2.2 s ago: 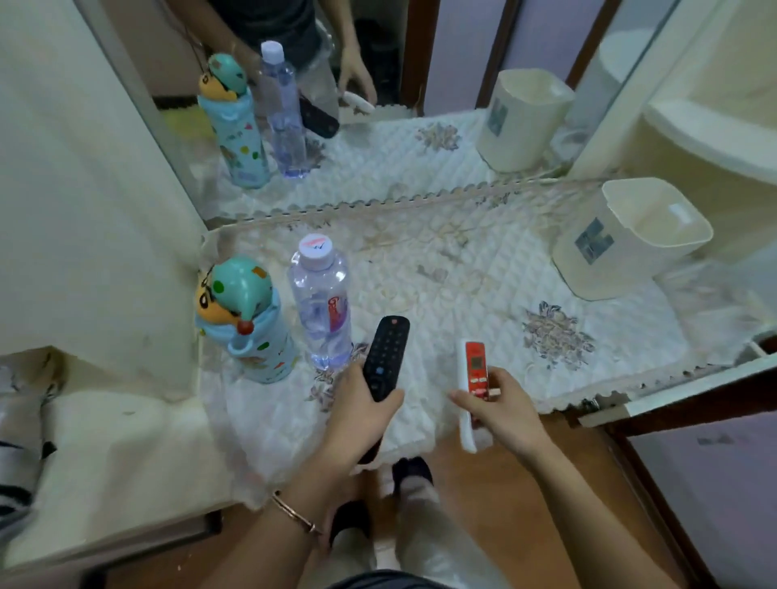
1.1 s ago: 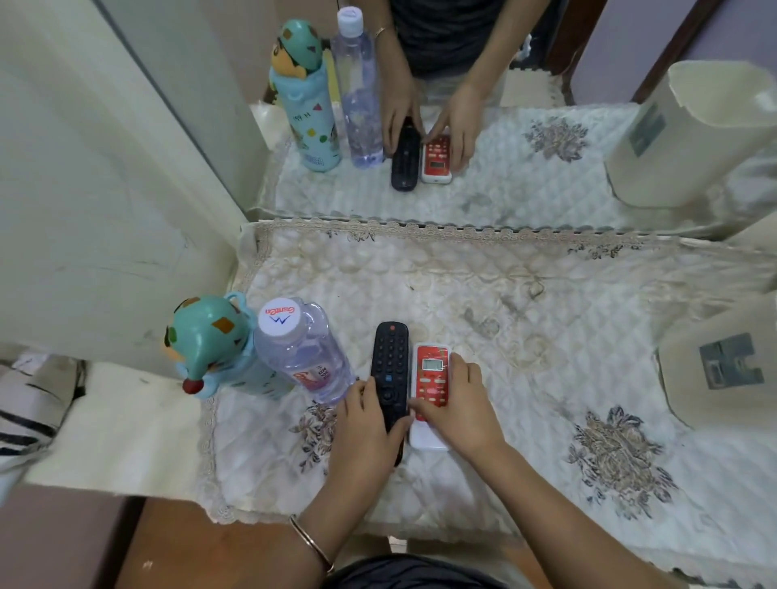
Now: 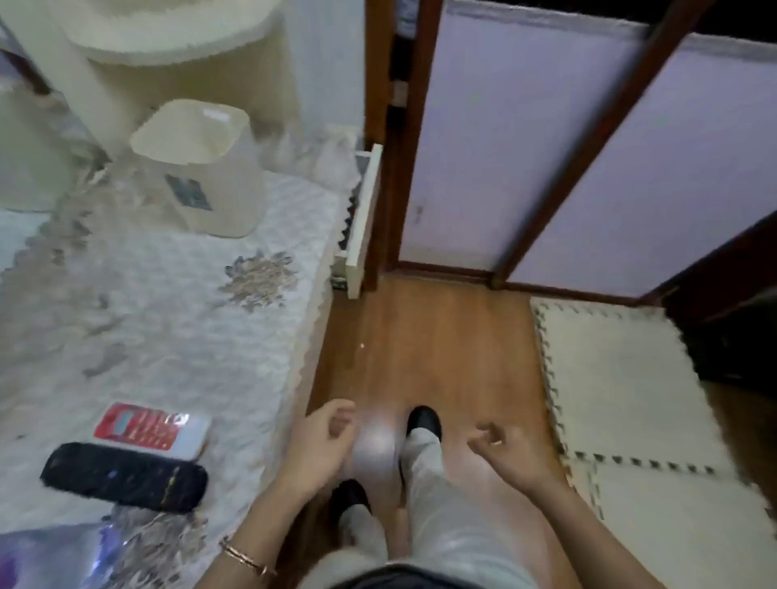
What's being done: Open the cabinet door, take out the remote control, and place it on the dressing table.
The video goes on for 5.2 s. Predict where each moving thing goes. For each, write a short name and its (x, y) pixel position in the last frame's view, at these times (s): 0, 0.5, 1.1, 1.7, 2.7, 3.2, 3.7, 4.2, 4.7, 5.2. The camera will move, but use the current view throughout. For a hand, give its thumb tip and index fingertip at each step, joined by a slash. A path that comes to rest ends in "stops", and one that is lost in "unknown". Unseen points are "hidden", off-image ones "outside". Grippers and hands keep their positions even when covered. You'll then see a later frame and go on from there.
left hand: (356, 418)/(358, 402) (516, 531)/(518, 536) (723, 484)/(706, 482) outside outside unknown
right hand: (467, 439)/(474, 434) outside outside outside outside unknown

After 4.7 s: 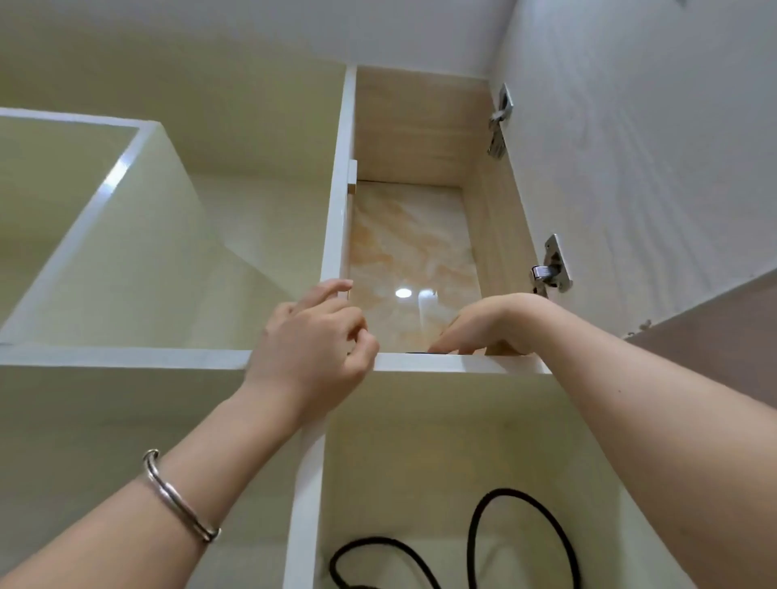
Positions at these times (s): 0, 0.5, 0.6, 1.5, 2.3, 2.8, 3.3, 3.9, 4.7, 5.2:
white and red remote: hidden hidden hidden (476, 266) (499, 295) hidden hidden hidden hidden hidden
left hand: (362, 330)/(355, 348) (364, 326)/(360, 349) (370, 333)/(361, 350) (423, 372)/(410, 377) (408, 308)/(427, 322) unknown
right hand: (427, 361)/(440, 366) (460, 381)/(481, 391) (460, 374)/(478, 378) (469, 257)/(488, 270) (473, 250)/(489, 301) unknown

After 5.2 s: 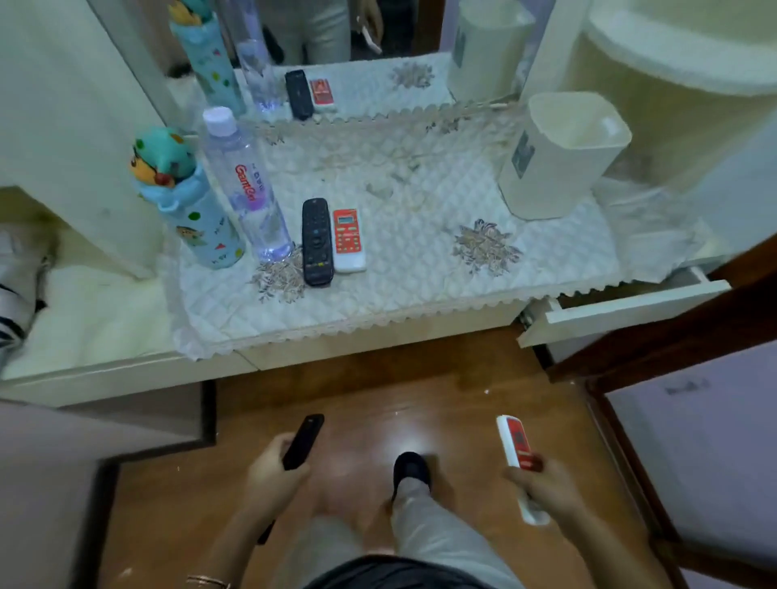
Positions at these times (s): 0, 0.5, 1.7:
slim black remote: (289, 474) (352, 296) (389, 232)
white and red remote: (523, 468) (494, 292) (420, 226)
left hand: (310, 463)/(306, 438) (374, 287)/(364, 265) (400, 224)/(378, 223)
right hand: (506, 477)/(513, 469) (474, 299)/(491, 279) (403, 230)/(427, 202)

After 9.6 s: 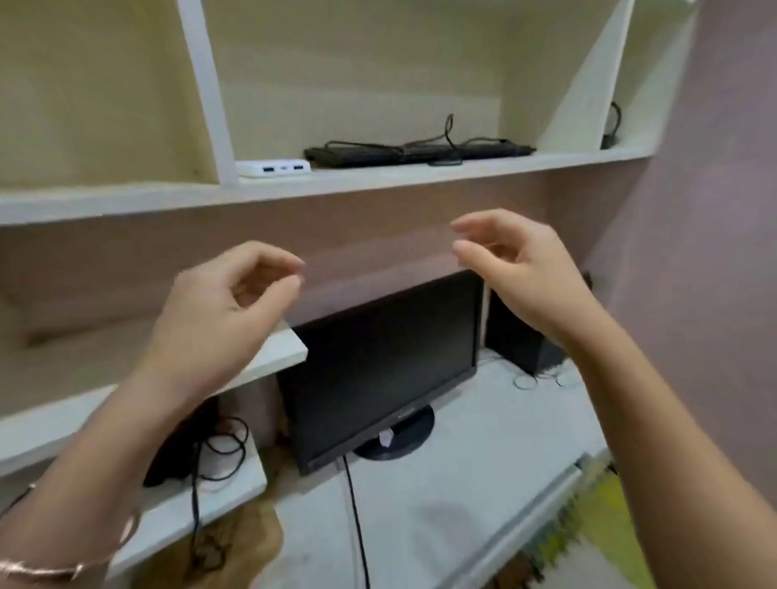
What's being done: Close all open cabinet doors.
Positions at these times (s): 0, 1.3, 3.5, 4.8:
left hand: (315, 283)/(316, 278) outside (695, 493)/(705, 494) outside
right hand: (449, 244)/(438, 228) outside (776, 436)/(770, 434) outside

